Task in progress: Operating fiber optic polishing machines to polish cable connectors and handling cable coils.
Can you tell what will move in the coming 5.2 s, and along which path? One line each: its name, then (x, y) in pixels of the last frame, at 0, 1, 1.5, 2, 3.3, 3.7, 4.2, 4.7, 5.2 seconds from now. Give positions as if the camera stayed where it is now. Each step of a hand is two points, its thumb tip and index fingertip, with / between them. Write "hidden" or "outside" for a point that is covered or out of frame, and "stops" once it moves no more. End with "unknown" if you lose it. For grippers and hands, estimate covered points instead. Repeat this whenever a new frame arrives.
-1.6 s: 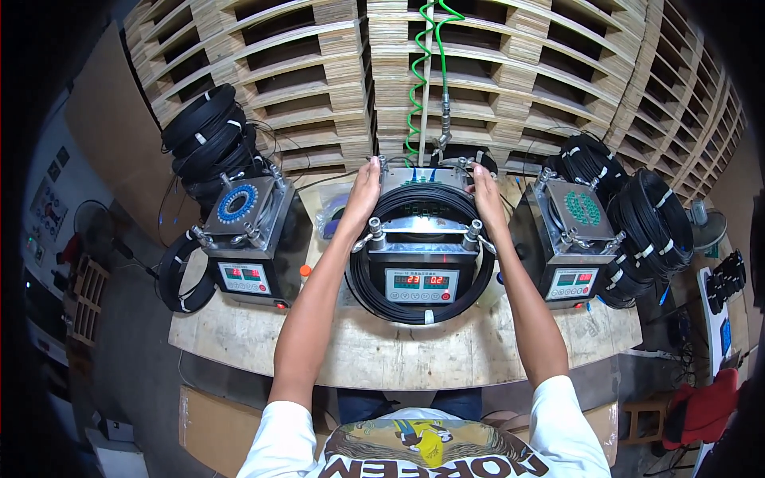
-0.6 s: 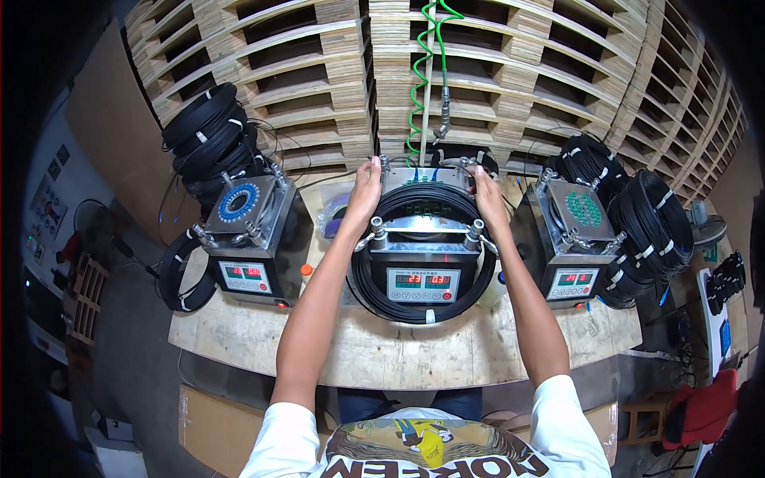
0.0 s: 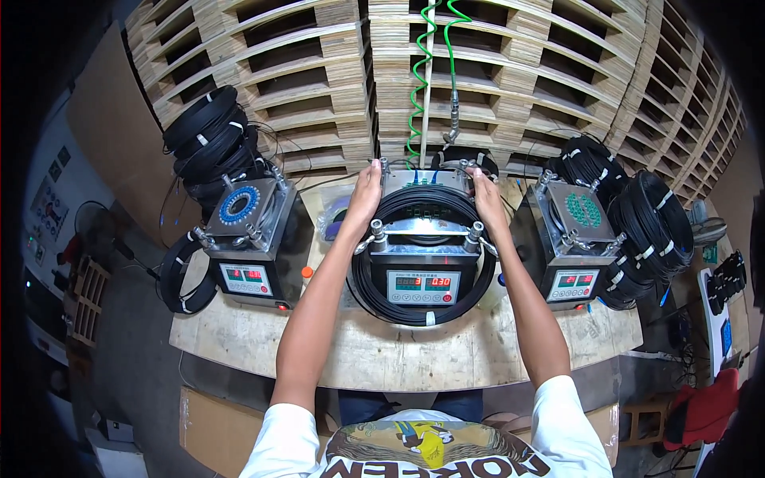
metal clamp lever: (365, 244) (365, 244) (365, 244) (365, 244) (365, 244) (365, 244) (365, 244) (369, 241) (402, 239)
left hand: (375, 160)/(380, 172) (377, 161)/(379, 172) (372, 164)/(380, 176) (375, 163)/(378, 170) (368, 153)/(378, 157) (378, 153)/(386, 150) (380, 146)/(390, 161) (367, 246)/(363, 239) (411, 245)/(404, 238)
right hand: (476, 171)/(465, 172) (479, 169)/(473, 167) (462, 153)/(468, 176) (467, 157)/(465, 157) (464, 141)/(464, 133) (486, 195)/(483, 184) (487, 194)/(481, 185) stops

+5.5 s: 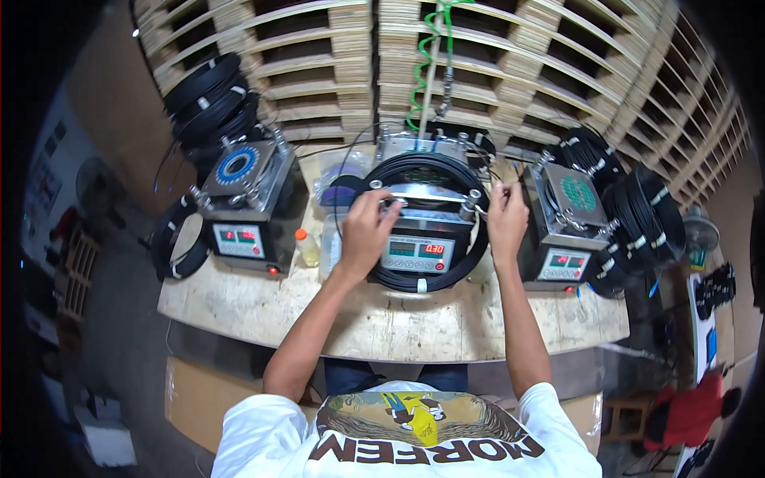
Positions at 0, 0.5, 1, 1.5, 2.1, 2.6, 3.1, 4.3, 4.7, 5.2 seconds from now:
metal clamp lever: (483, 213) (487, 216) (459, 209) stops
left hand: (399, 205)/(389, 196) (394, 198)/(376, 166) (402, 200)/(383, 163) (403, 202)/(382, 163) (404, 162)/(394, 142) (414, 155)/(410, 147) (412, 136)/(412, 128) (421, 134)/(418, 131) (428, 148)/(427, 141) (407, 134)/(417, 129)
right hand: (500, 184)/(501, 191) (484, 218)/(501, 203) (445, 216)/(457, 211) (435, 136)/(443, 127) (443, 148)/(445, 147) (445, 155)/(449, 147) (446, 155)/(448, 146) (454, 141)/(448, 121) (432, 144)/(438, 137) (479, 153)/(471, 140)

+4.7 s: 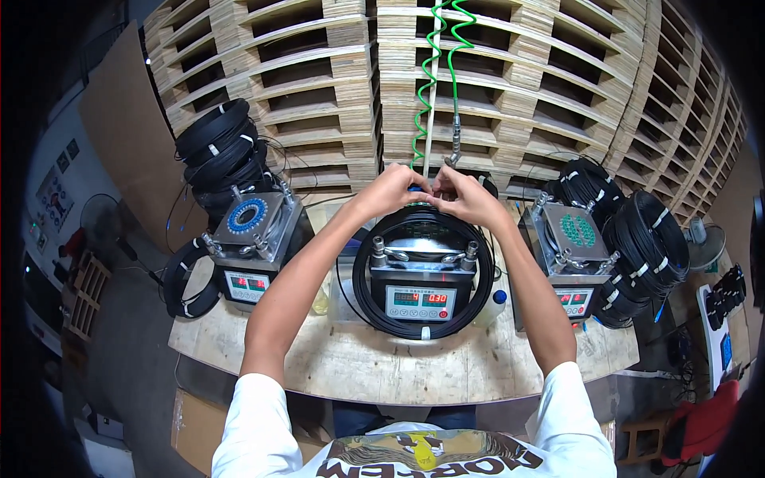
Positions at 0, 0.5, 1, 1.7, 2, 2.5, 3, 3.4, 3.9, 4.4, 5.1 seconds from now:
black cable coil with blue connectors: (424, 271) (424, 271) (424, 271) (424, 271) (425, 265) (410, 354) (400, 394) (399, 387) stops
square metal fixture plate with green sockets: (424, 222) (424, 222) (424, 222) (424, 222) (424, 222) (424, 222) (424, 222) (424, 222) (424, 222) (436, 216) (417, 171)
left hand: (429, 201)/(428, 193) (408, 188)/(418, 183) (403, 193)/(412, 187) (400, 225)/(407, 198) (401, 214)/(400, 204) (387, 299)/(380, 295) (389, 352)/(389, 334) (388, 341)/(382, 332) (378, 335)/(371, 327) (388, 214)/(388, 207) (381, 208)/(385, 178)
right hand: (432, 197)/(438, 189) (478, 202)/(470, 190) (475, 205)/(459, 190) (456, 230)/(457, 212) (458, 219)/(457, 204) (442, 302)/(446, 288) (421, 353)/(427, 342) (430, 347)/(438, 337) (449, 340)/(459, 340) (465, 198)/(470, 210) (463, 143)/(462, 150)

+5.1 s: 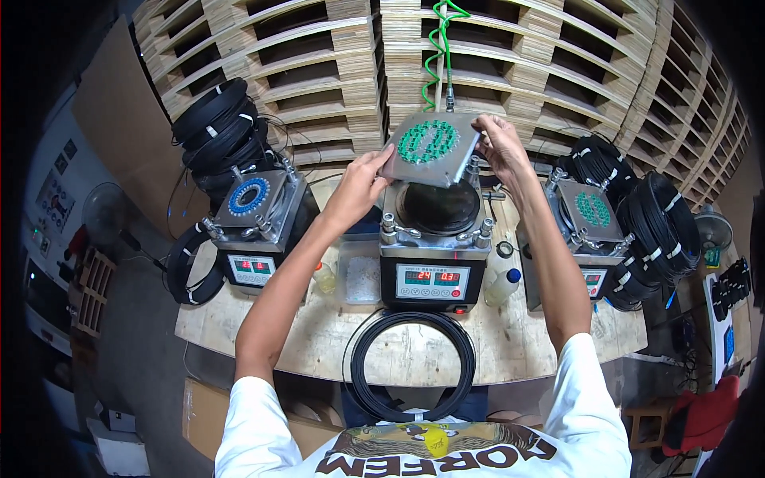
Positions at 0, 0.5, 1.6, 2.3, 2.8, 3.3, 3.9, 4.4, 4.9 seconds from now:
square metal fixture plate with green sockets: (428, 145) (414, 153) (398, 145) (401, 146) (403, 147) (400, 147) (401, 145) stops
metal spray gun on green hose: (451, 102) (451, 102) (451, 102) (484, 151) (447, 232) (486, 222) (466, 213) (383, 219) (410, 186)
left hand: (389, 184)/(393, 152) (393, 184)/(384, 191) (387, 188)/(383, 184) (392, 186)/(390, 179) (396, 186)/(387, 184) stops
right hand: (476, 116)/(475, 123) (444, 112)/(450, 127) (461, 129)/(464, 114) (476, 140)/(471, 134) (465, 211)/(462, 209) (497, 197)/(493, 195) (479, 195)/(474, 192) (418, 191)/(414, 189) (436, 157)/(432, 156)

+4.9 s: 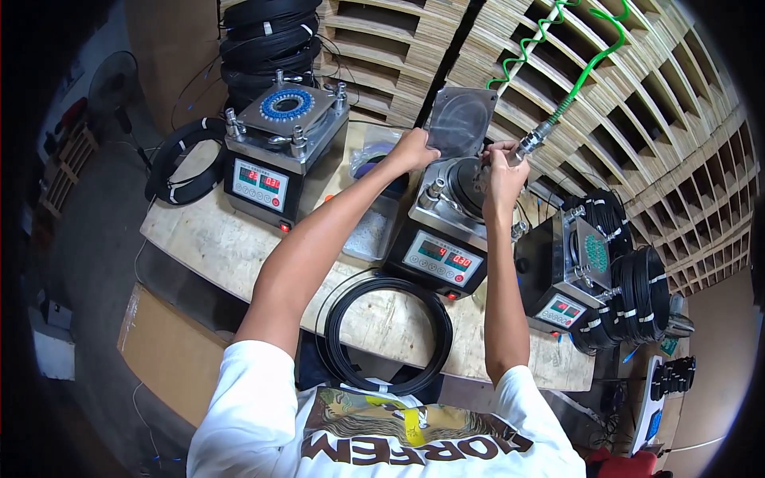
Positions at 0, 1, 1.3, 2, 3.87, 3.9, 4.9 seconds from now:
square metal fixture plate with green sockets: (460, 122) (462, 120) (462, 120) (462, 120) (462, 120) (462, 120) (442, 122)
metal spray gun on green hose: (502, 164) (576, 254) (575, 270) (536, 227) (595, 252) (594, 249) (510, 119)
round black polishing pad: (471, 184) (487, 194) (488, 191) (452, 136) (485, 190) (480, 187) (480, 187)
left hand: (440, 155)/(425, 151) (477, 210)/(481, 191) (476, 209)/(492, 215) (456, 168)/(484, 132) (466, 195)/(478, 188) (469, 183)/(475, 176) (426, 149)/(397, 154)
right hand: (497, 147)/(495, 144) (554, 232)/(556, 221) (544, 250)/(547, 236) (509, 202)/(515, 198) (559, 224)/(561, 212) (558, 220)/(559, 206) (498, 116)/(503, 113)

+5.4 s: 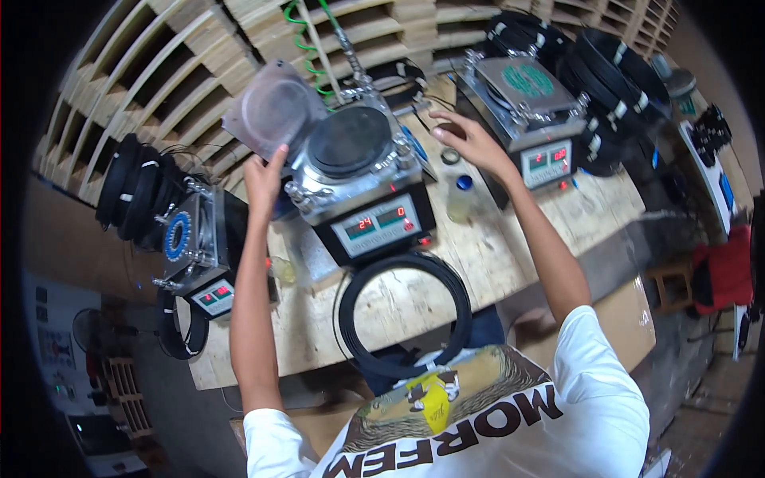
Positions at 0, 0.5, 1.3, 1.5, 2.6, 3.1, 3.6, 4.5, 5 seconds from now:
square metal fixture plate with green sockets: (275, 112) (273, 113) (289, 107) (285, 110) (288, 107) (286, 109) (280, 107) (288, 108) (334, 101)
plastic bottle with blue cap: (460, 198) (462, 194) (358, 135) (331, 137) (374, 114) (381, 119) (471, 199) (462, 203) (462, 203)
left hand: (283, 146)/(278, 157) (284, 148)/(272, 164) (296, 142)/(290, 153) (292, 146)/(287, 156) (296, 142)/(289, 156) (297, 142)/(286, 163) (288, 141)/(284, 149) (298, 144)/(294, 149) (312, 138)/(295, 117)
right hand: (433, 133)/(429, 116) (453, 199)/(462, 167) (399, 126)/(363, 109) (370, 119)/(352, 108) (416, 103)/(387, 88) (399, 128)/(392, 99) (461, 202)/(468, 170) (232, 96)/(262, 97) (360, 75)/(358, 55)

